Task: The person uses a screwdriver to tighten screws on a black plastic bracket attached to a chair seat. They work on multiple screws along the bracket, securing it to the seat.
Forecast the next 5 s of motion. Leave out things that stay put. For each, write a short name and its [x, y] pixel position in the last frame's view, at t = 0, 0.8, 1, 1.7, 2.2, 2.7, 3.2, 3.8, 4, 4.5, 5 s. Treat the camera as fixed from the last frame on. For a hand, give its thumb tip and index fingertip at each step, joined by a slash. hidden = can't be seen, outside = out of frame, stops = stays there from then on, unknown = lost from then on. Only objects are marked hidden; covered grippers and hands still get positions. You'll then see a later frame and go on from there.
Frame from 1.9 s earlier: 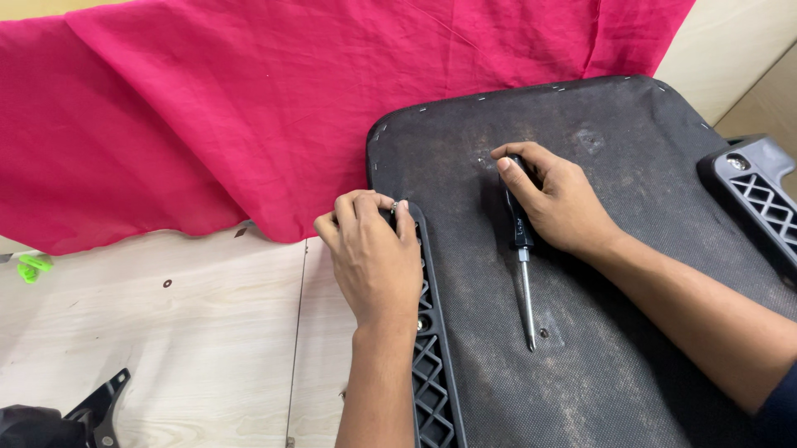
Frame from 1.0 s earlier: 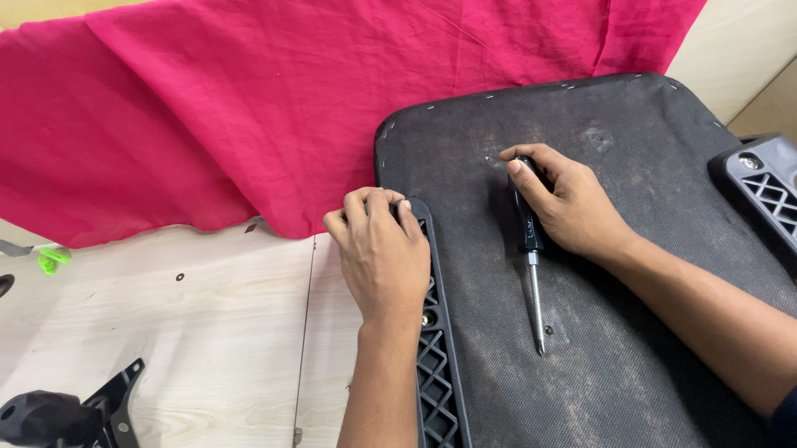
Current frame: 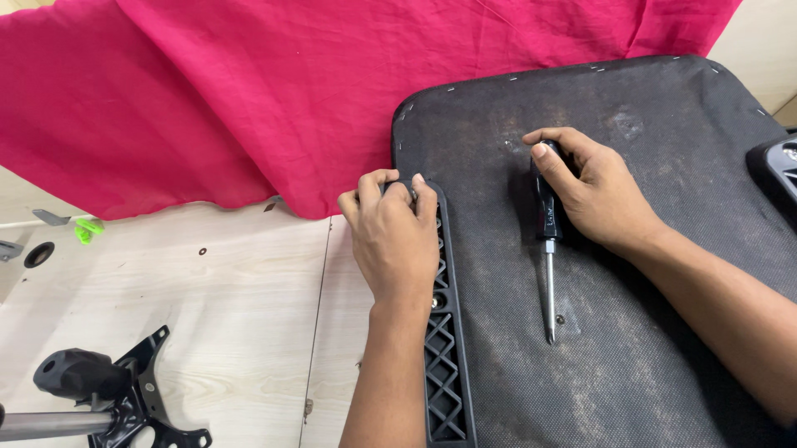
black-handled screwdriver: [548, 233] [549, 227] [549, 220] [550, 221] [553, 218] [564, 222] [567, 231] [531, 212] [506, 227] [501, 255] [515, 241]
black plastic armrest bracket: [441, 321] [441, 321] [441, 321] [441, 321] [441, 321] [441, 321] [438, 313] [444, 331] stops
small metal screw: [412, 194] hidden hidden [357, 359] [360, 353] hidden hidden hidden hidden hidden hidden
left hand: [422, 183]/[417, 214] [359, 326]/[368, 328] [351, 355]/[356, 345] [367, 365]/[345, 363] [358, 375]/[333, 373] [370, 341]/[357, 329] [413, 280]/[414, 282] [444, 302]/[442, 297] [441, 303]/[436, 294] stops
right hand: [535, 152]/[526, 144] [538, 147]/[526, 141] [534, 144]/[523, 140] [531, 141]/[524, 141] [542, 140]/[540, 126] [569, 140]/[550, 132] [564, 169]/[562, 130] [512, 168]/[527, 72] [480, 185]/[507, 63] [496, 241]/[499, 141] [507, 237]/[525, 115]

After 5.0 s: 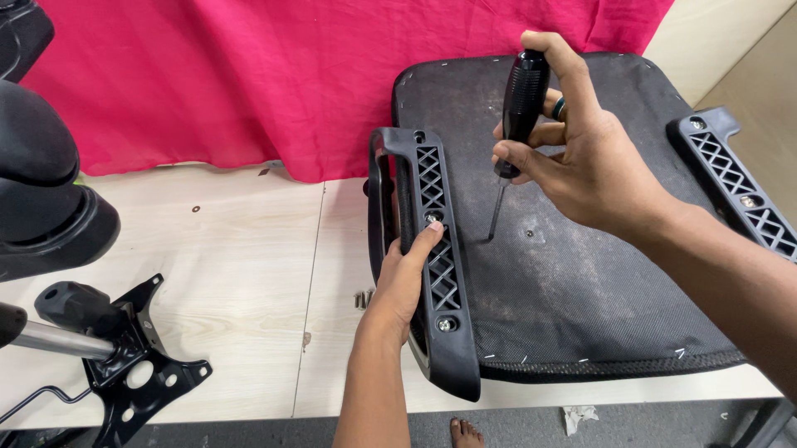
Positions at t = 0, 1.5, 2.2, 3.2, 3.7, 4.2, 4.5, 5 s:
black-handled screwdriver: [512, 149] [451, 139] [453, 143] [441, 146] [434, 148] [451, 141] [457, 137] [453, 145]
right hand: [504, 152]/[529, 40] [450, 139]/[473, 37] [447, 132]/[470, 49] [438, 118]/[448, 49] [439, 113]/[432, 63] [467, 89]/[462, 44] [464, 82]/[466, 36] [458, 97]/[457, 48]

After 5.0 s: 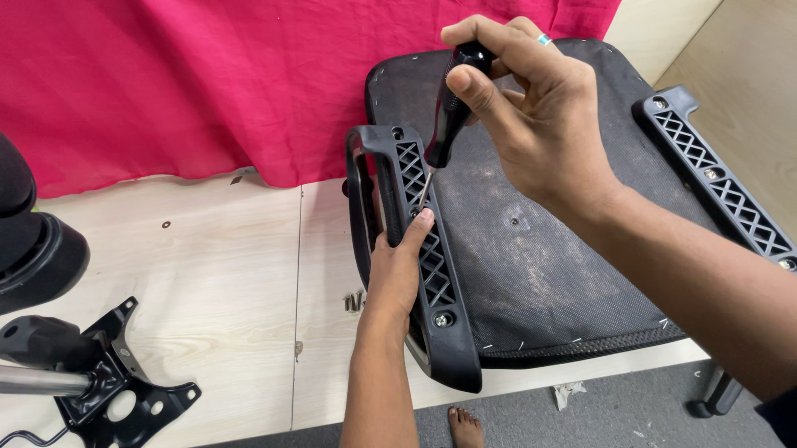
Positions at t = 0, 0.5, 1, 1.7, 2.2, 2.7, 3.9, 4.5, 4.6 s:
black-handled screwdriver: [445, 131] [447, 133] [455, 128] [458, 137] [447, 135] [446, 136] [435, 138] [423, 158] [439, 161]
small metal screw: [417, 212] [418, 211] [420, 211] [420, 211] [418, 212] [417, 213] [408, 218] [402, 224] [401, 222]
left hand: [428, 214]/[415, 217] [427, 214]/[410, 223] [428, 213]/[410, 224] [428, 215]/[409, 227] [428, 216]/[406, 231] [427, 217]/[413, 231] [423, 213]/[410, 229] [425, 215]/[421, 227] [426, 215]/[422, 224]
right hand: [447, 81]/[443, 34] [455, 83]/[443, 50] [480, 77]/[464, 38] [455, 115]/[459, 53] [458, 95]/[444, 52] [464, 93]/[438, 51] [429, 111]/[422, 50] [432, 130]/[413, 104] [447, 133]/[434, 102]

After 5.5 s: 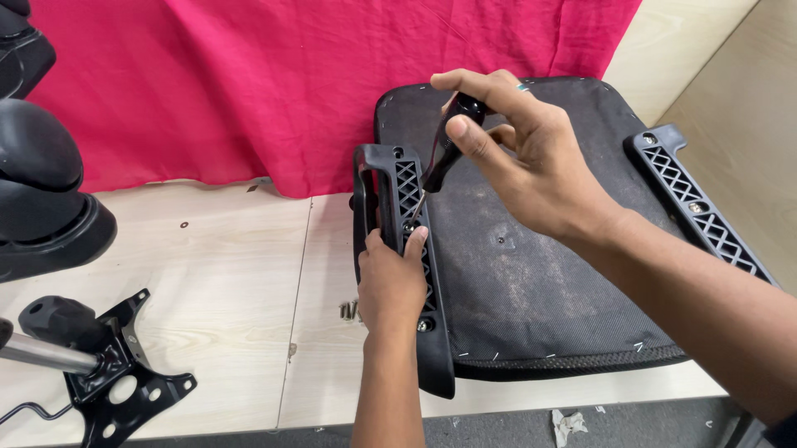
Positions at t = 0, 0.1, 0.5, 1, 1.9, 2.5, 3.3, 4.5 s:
black-handled screwdriver: [443, 158] [447, 156] [458, 151] [473, 152] [463, 149] [454, 151] stops
black plastic armrest bracket: [416, 255] [416, 252] [415, 245] [415, 244] [416, 242] [414, 240] stops
small metal screw: [410, 227] [413, 224] [425, 218] [440, 214] [426, 218] stops
left hand: [423, 231]/[375, 238] [423, 226]/[373, 235] [449, 237]/[385, 249] [446, 237]/[386, 250] [449, 235]/[391, 248] [446, 235]/[388, 247] [445, 224]/[389, 254] [445, 224]/[389, 252]
right hand: [449, 127]/[431, 83] [457, 131]/[440, 90] [468, 118]/[451, 83] [480, 123]/[459, 86] [464, 91]/[474, 92] [456, 97]/[463, 85] [455, 78]/[481, 99] [454, 88]/[459, 77]

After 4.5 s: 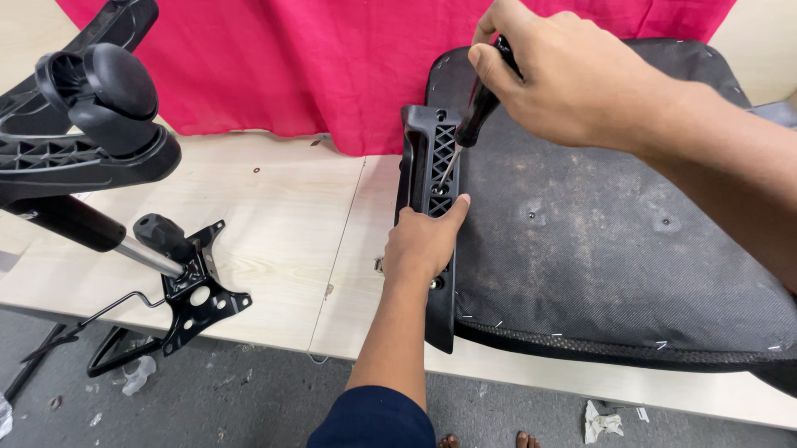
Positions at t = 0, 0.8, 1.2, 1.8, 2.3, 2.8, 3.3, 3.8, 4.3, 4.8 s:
black-handled screwdriver: [474, 118] [478, 138] [465, 144] [488, 119] [482, 122] [480, 117] [480, 114] [478, 112] [486, 111] [466, 120]
small metal screw: [438, 189] [438, 187] [443, 187] [460, 187] [460, 182] [448, 181] [430, 181] [438, 182] [456, 169] [448, 176]
right hand: [476, 55]/[489, 43] [476, 89]/[496, 98] [444, 113]/[484, 106] [487, 63]/[490, 57] [478, 64]/[498, 77] [477, 58]/[496, 62] [488, 60]/[507, 55] [478, 60]/[485, 54] [479, 60]/[482, 61] [456, 61]/[466, 62]

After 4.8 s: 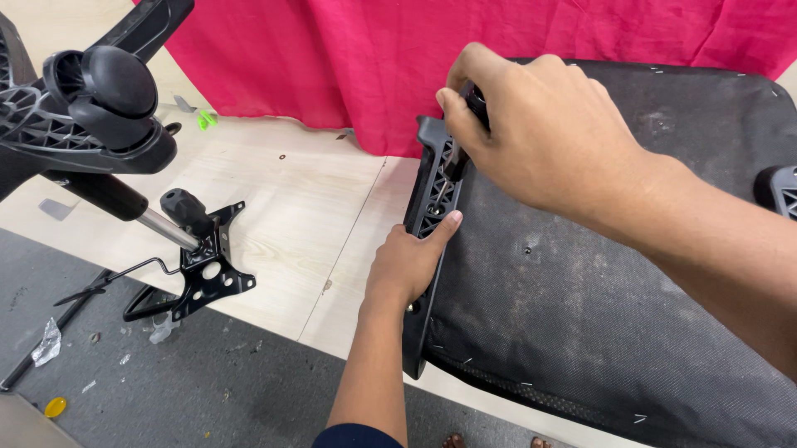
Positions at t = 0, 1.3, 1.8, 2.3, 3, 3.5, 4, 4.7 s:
right hand: [448, 96]/[464, 94] [448, 101]/[462, 78] [459, 91]/[467, 87] [458, 102]/[464, 88] [466, 95]/[490, 100] [468, 90]/[493, 94] [464, 102]/[487, 107] [456, 94]/[467, 77]

